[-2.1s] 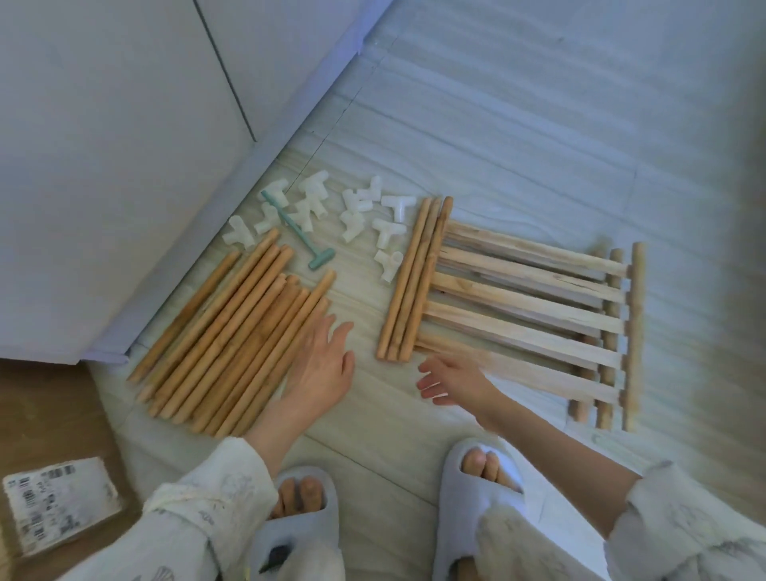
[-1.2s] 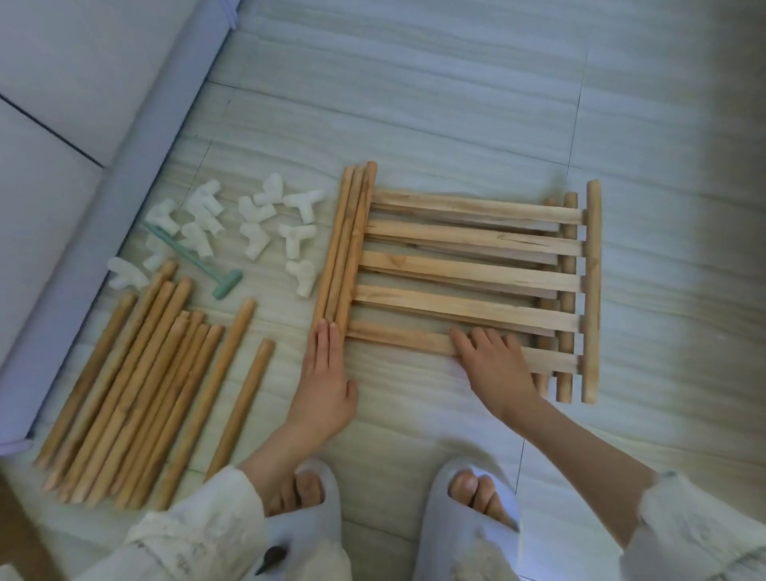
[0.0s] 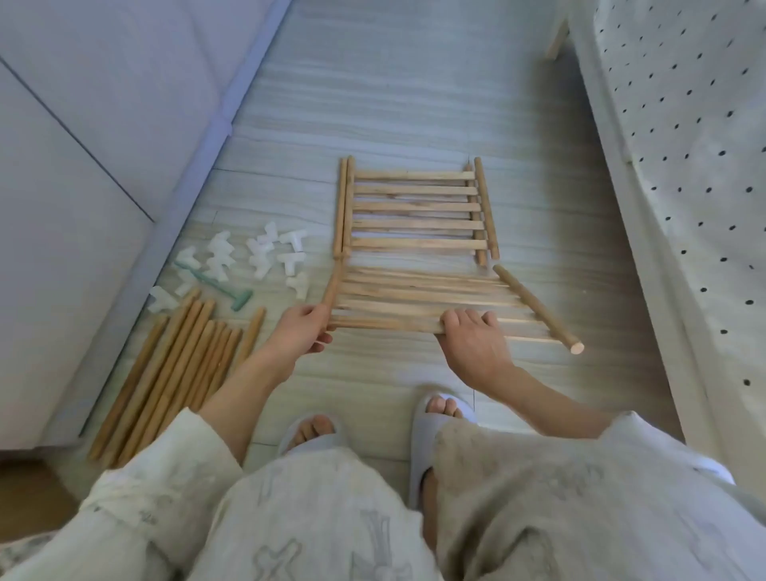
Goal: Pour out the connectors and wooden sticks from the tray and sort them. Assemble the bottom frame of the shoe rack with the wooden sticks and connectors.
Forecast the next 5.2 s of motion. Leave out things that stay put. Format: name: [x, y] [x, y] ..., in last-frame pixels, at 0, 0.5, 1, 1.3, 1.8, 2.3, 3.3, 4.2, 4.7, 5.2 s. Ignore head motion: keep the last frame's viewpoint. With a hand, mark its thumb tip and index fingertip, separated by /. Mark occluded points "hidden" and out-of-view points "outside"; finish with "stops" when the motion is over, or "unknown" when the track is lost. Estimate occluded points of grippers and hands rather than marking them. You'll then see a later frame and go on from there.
slatted wooden shelf panel: [429, 297] [418, 302] [415, 284] [418, 298] [420, 309] [421, 310] [436, 297] [430, 294] stops
white plastic three-way connector: [298, 284] [298, 284] [298, 284] [298, 284] [306, 287] [311, 304] [306, 302] [311, 284] [314, 280] [326, 277]
left hand: [326, 303]/[336, 315] [322, 321]/[330, 331] [334, 329]/[337, 328] [328, 347]/[333, 342] [298, 292]/[303, 273] [310, 299]/[299, 302] [312, 302]/[312, 297] [316, 285]/[311, 284] [323, 281]/[319, 283] [330, 281]/[316, 293]
right hand: [443, 329]/[457, 335] [415, 345]/[429, 343] [417, 337]/[421, 333] [429, 366]/[426, 363] [423, 384]/[421, 371] [376, 314]/[383, 321] [366, 337]/[377, 328] [369, 354]/[379, 343] [369, 354]/[378, 344] [364, 349]/[374, 345]

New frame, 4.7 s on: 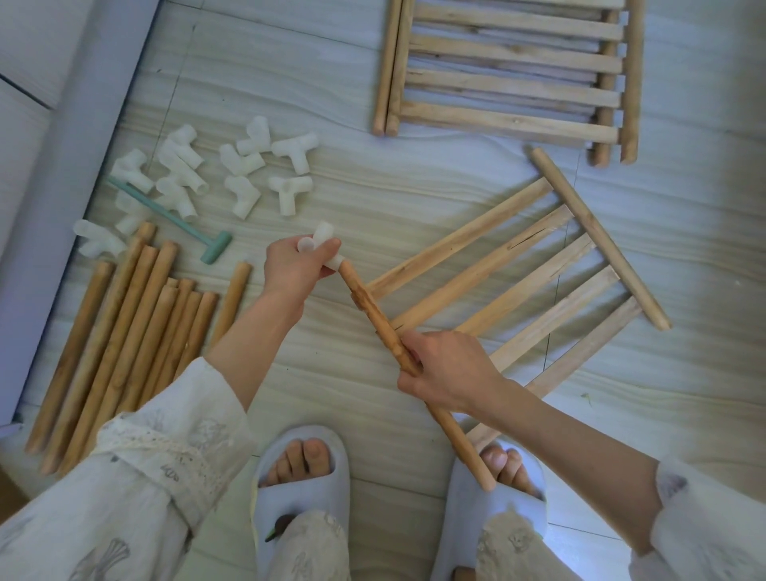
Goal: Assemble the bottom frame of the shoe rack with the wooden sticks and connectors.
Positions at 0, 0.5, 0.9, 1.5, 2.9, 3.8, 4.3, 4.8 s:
slatted wooden shelf panel: [512, 296] [509, 295] [515, 289] [535, 261] [512, 300] stops
white plastic three-way connector: [322, 244] [340, 246] [342, 246] [372, 314] [391, 410] stops
white plastic three-way connector: [288, 190] [288, 190] [288, 190] [288, 190] [382, 297] [404, 295] [443, 263] [613, 220]
left hand: [337, 240]/[330, 241] [348, 241]/[323, 266] [350, 240]/[332, 268] [348, 316]/[373, 308] [383, 312]/[385, 257] [391, 269]/[403, 290] [436, 265]/[451, 277] [510, 244]/[524, 216]
right hand: [400, 369]/[414, 358] [392, 361]/[408, 358] [403, 358]/[420, 355] [452, 369]/[471, 370] [400, 291]/[399, 301] [418, 288]/[417, 278] [447, 264]/[458, 257] [607, 224]/[626, 223]

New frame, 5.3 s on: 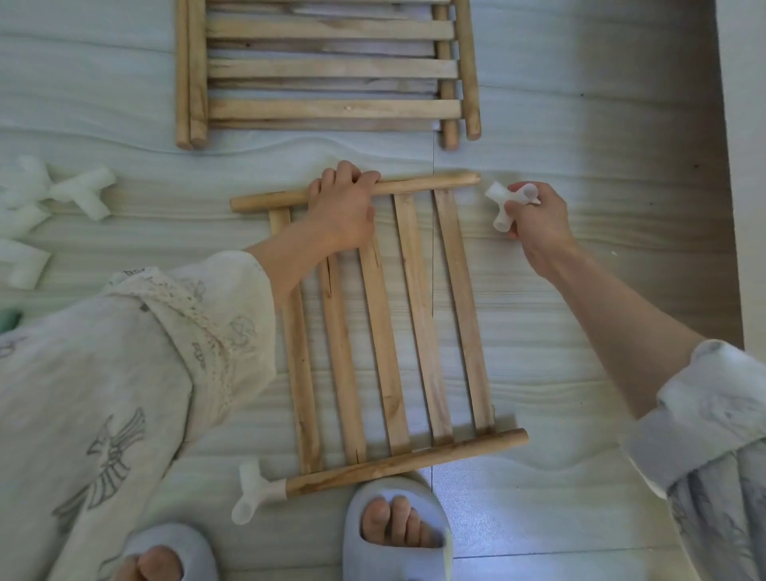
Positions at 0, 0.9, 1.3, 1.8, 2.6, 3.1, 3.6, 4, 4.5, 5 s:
slatted wooden shelf panel: [381, 329] [381, 328] [379, 326] [375, 325] [375, 325] [375, 325] [375, 318] [372, 321] [344, 322] [322, 319]
white plastic three-way connector: [255, 492] [255, 493] [256, 497] [260, 493] [260, 493] [260, 493] [267, 483] [265, 492] [248, 516] [254, 532]
white plastic three-way connector: [510, 201] [501, 167] [483, 161] [453, 182] stops
round wooden stick: hidden hidden hidden hidden outside outside [58, 385] [103, 370] [184, 358] [155, 391]
left hand: [368, 204]/[375, 168] [368, 171]/[386, 165] [360, 173]/[377, 162] [275, 232]/[292, 208] [12, 463]/[14, 425] outside [101, 337]/[95, 340] [138, 324]/[131, 323] [211, 318]/[219, 327] [176, 354]/[186, 364]
right hand: [509, 209]/[507, 189] [502, 168]/[493, 157] [488, 166]/[475, 161] [378, 266]/[388, 233] [286, 381]/[290, 317] [289, 384]/[292, 339] [310, 532]/[300, 493] [297, 505]/[294, 487] [278, 511]/[283, 494] [288, 532]/[277, 507]

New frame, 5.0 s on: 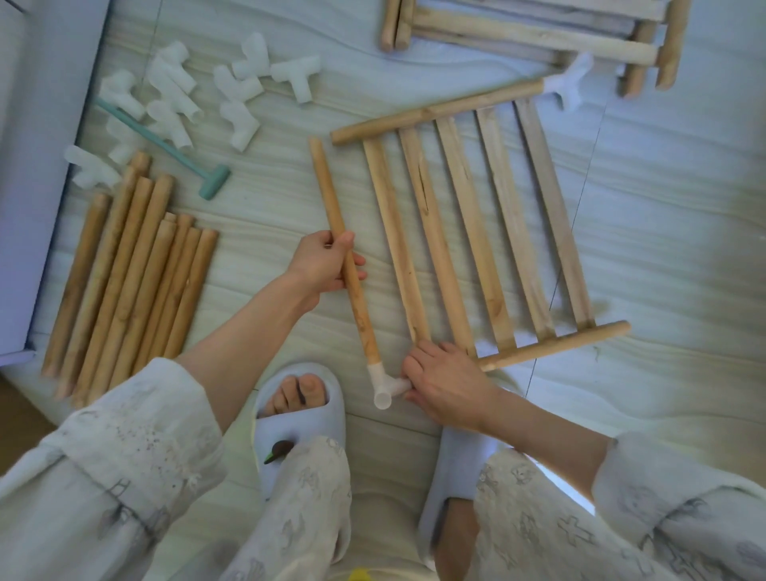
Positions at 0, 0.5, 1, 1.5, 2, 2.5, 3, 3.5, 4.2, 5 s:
slatted wooden shelf panel: [476, 231] [488, 234] [489, 242] [479, 235] [496, 240] stops
white plastic three-way connector: [385, 387] [387, 378] [379, 383] [388, 386] [378, 369] [372, 357] stops
white plastic three-way connector: [241, 123] [241, 123] [241, 123] [241, 123] [241, 123] [241, 123] [283, 144] [366, 186] [369, 174] [348, 96]
round wooden stick: [346, 252] [358, 246] [357, 248] [348, 263] [366, 241] [364, 231] [364, 231] [364, 231] [364, 231] [366, 238]
left hand: [348, 232]/[352, 243] [370, 231]/[365, 244] [367, 242]/[364, 249] [372, 341]/[362, 351] [379, 345]/[367, 353] [269, 198]/[269, 181] [288, 161]/[284, 148] [355, 194]/[361, 172] [381, 177]/[380, 172] [354, 99]/[348, 90]
right hand: [403, 398]/[412, 371] [402, 384]/[413, 369] [396, 392]/[408, 380] [452, 399]/[448, 380] [430, 394]/[435, 365] [412, 259]/[411, 204] [415, 261]/[410, 209] [391, 167]/[384, 183] [378, 179]/[380, 175] [352, 153]/[365, 167]

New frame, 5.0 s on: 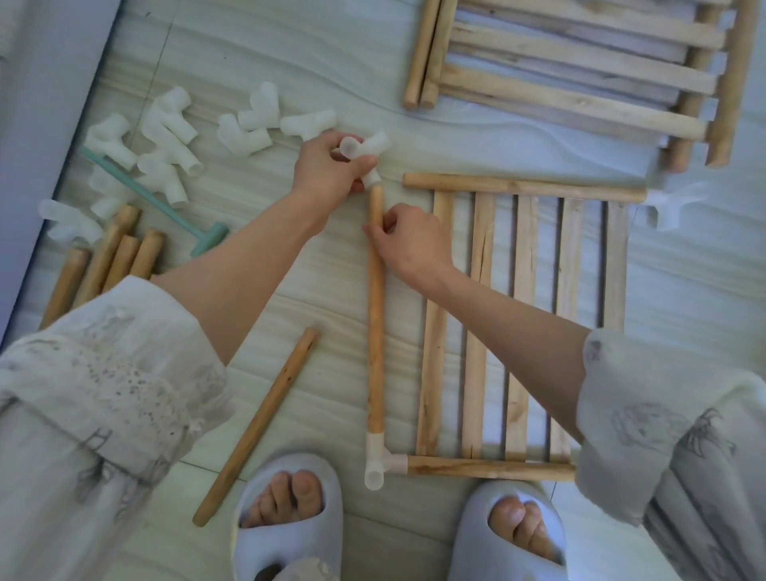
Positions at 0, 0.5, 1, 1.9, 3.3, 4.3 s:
slatted wooden shelf panel: [521, 326] [521, 326] [511, 324] [515, 320] [519, 329] [463, 283]
white plastic three-way connector: [364, 153] [376, 180] [356, 191] [364, 184] [386, 100] [386, 100]
round wooden stick: [376, 309] [375, 324] [365, 335] [368, 338] [382, 328] [337, 224]
left hand: [372, 159]/[365, 149] [378, 188]/[381, 179] [366, 181]/[358, 182] [371, 179]/[372, 168] [390, 277]/[379, 250] [286, 238]/[297, 210]
right hand: [367, 218]/[380, 232] [366, 222]/[373, 244] [414, 189]/[415, 175] [407, 183]/[406, 171] [462, 240]/[456, 201] [422, 310]/[433, 236]

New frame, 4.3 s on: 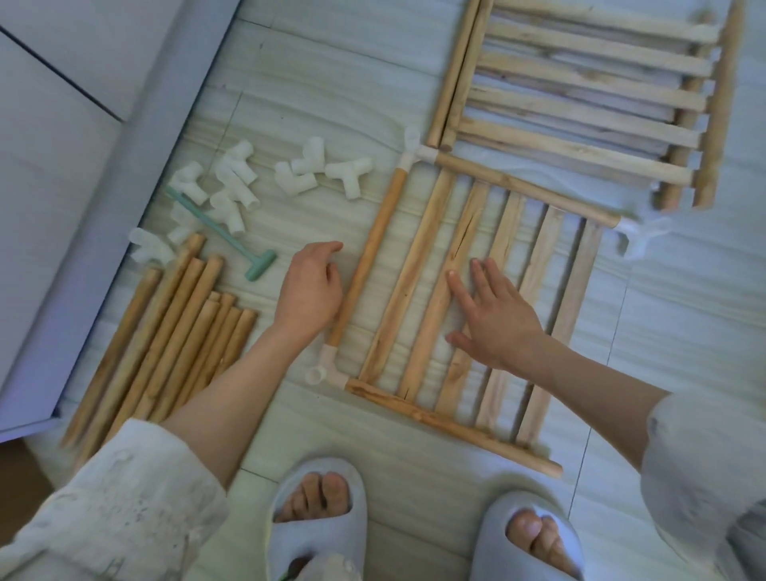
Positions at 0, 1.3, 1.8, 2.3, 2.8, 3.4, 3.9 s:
slatted wooden shelf panel: [481, 305] [481, 305] [481, 305] [481, 305] [481, 305] [481, 305] [461, 301]
round wooden stick: [162, 353] [185, 355] [197, 349] [286, 301] [519, 324] [649, 392] [621, 360]
left hand: [326, 262]/[336, 239] [202, 320]/[196, 311] [222, 306]/[212, 302] [300, 249]/[311, 248] [474, 253]/[488, 260] [585, 253]/[577, 234] [612, 218]/[632, 203]
right hand: [443, 328]/[453, 263] [448, 353]/[457, 270] [445, 355]/[455, 263] [436, 307]/[441, 280] [516, 348]/[500, 361] [646, 382]/[637, 404] [623, 355]/[626, 382]

